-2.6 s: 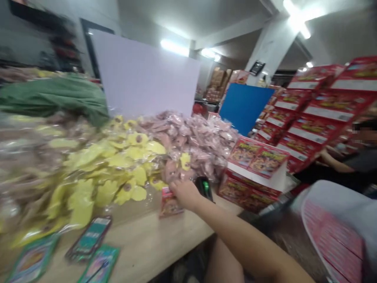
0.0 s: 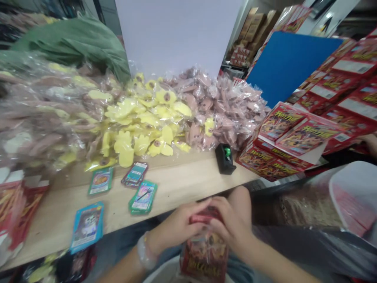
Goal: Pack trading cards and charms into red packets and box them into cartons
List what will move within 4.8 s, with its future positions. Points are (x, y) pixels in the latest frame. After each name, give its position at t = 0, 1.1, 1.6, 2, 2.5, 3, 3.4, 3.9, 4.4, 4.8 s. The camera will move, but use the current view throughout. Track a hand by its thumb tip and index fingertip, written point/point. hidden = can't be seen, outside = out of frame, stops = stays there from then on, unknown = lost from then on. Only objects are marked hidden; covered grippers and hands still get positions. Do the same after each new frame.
red printed packet box: (205, 248) (218, 182) (200, 174) (200, 174) (200, 177) (195, 168) (193, 152) (187, 172) (217, 223) (213, 239)
small bunch of trading cards: hidden hidden hidden hidden (230, 151) (207, 103) (233, 129) (213, 158) hidden hidden
pink charm in clear wrapper: hidden hidden hidden hidden hidden (204, 92) (216, 136) (205, 158) hidden hidden
left hand: (203, 226)/(206, 195) (215, 180)/(218, 175) unknown
right hand: (221, 219)/(215, 201) (218, 180)/(223, 181) (135, 180)/(140, 175) (133, 169)/(129, 170) (229, 146)/(225, 150) (209, 92)/(210, 95) (240, 122)/(236, 125) (218, 155)/(209, 154) (250, 192)/(237, 182) (218, 224)/(208, 219)

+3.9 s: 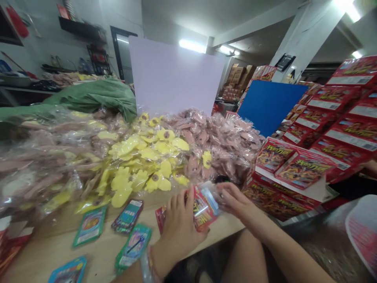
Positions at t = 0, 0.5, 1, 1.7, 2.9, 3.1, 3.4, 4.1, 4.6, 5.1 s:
red printed packet box: (186, 211) outside outside (213, 210) (206, 209) (202, 204) (198, 200) (278, 152) (275, 153) (275, 158)
red printed packet box: outside outside outside outside outside outside (32, 274) (262, 195) (266, 189) outside
left hand: (208, 229)/(197, 189) outside/(199, 239) outside/(188, 244) (206, 222)/(216, 213) (186, 227)/(184, 193) outside unknown
right hand: (213, 198)/(205, 195) (252, 245)/(238, 228) outside unknown

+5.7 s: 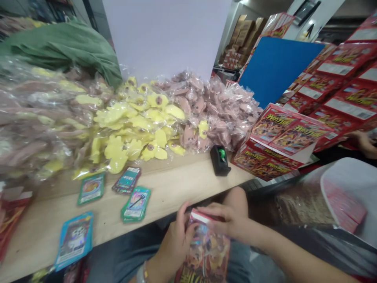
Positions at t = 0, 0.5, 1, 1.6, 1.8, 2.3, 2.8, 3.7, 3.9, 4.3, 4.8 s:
red printed packet box: (206, 252) (205, 262) (190, 239) (202, 167) (207, 169) (194, 178) (199, 174) stops
small bunch of trading cards: hidden hidden hidden hidden hidden hidden hidden hidden (128, 167) (169, 161) (168, 163)
left hand: (194, 221)/(189, 202) (190, 233)/(186, 207) (182, 211)/(197, 197) (194, 169)/(197, 163) (198, 175)/(200, 173) (114, 185)/(118, 184) (85, 195)/(90, 198) (87, 196)/(94, 194) unknown
right hand: (208, 225)/(196, 212) (204, 224)/(192, 222) (235, 187)/(230, 177) (225, 172)/(226, 180) (208, 171)/(205, 183) (179, 161)/(183, 161) (123, 189)/(123, 184) (106, 191)/(112, 189) (126, 167)/(128, 173) (176, 158)/(178, 157) (168, 160)/(171, 159)

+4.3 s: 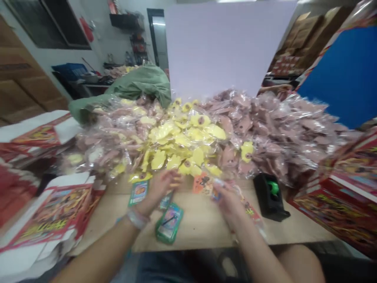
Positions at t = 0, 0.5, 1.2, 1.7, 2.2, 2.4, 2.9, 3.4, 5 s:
red printed packet box: (249, 212) (249, 212) (249, 212) (249, 212) (249, 212) (249, 212) (239, 207) (241, 237) (264, 221)
small bunch of trading cards: (206, 186) (204, 187) (190, 167) (185, 162) (231, 176) (285, 221) (293, 246) hidden hidden
yellow charm in clear wrapper: hidden hidden hidden (175, 160) (214, 167) (267, 199) (271, 224) hidden hidden
dark teal trading card: hidden hidden hidden (180, 170) (167, 188) stops
left hand: (175, 175)/(180, 174) (166, 185)/(172, 176) (184, 174)/(188, 156) (176, 168)/(174, 163) (163, 190)/(162, 190) (186, 202)/(198, 186) (240, 228)/(256, 200) (259, 270)/(251, 210) (250, 229)/(262, 220)
right hand: (214, 185)/(216, 183) (205, 185)/(207, 183) (192, 162)/(193, 161) (190, 157)/(188, 158) (237, 174)/(236, 169) (286, 220)/(279, 211) (294, 239)/(286, 232) (270, 247)/(256, 240) (290, 206)/(288, 205)

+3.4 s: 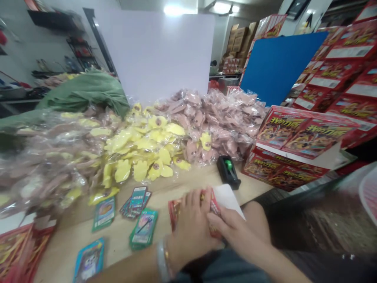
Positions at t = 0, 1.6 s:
red printed packet box: (197, 212) (210, 193)
left hand: (215, 232)/(205, 188) (203, 203)/(212, 193)
right hand: (214, 210)/(209, 210) (237, 176)/(238, 175)

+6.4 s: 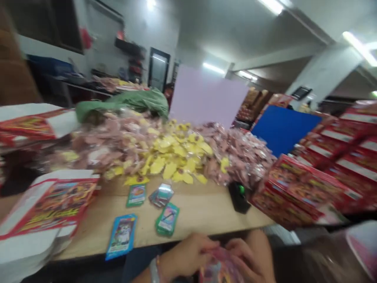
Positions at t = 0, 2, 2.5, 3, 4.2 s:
red printed packet box: (219, 267) (215, 199) (215, 199) hidden (205, 195)
left hand: (216, 258)/(225, 258) (144, 192)/(141, 192) (137, 195)/(142, 195) unknown

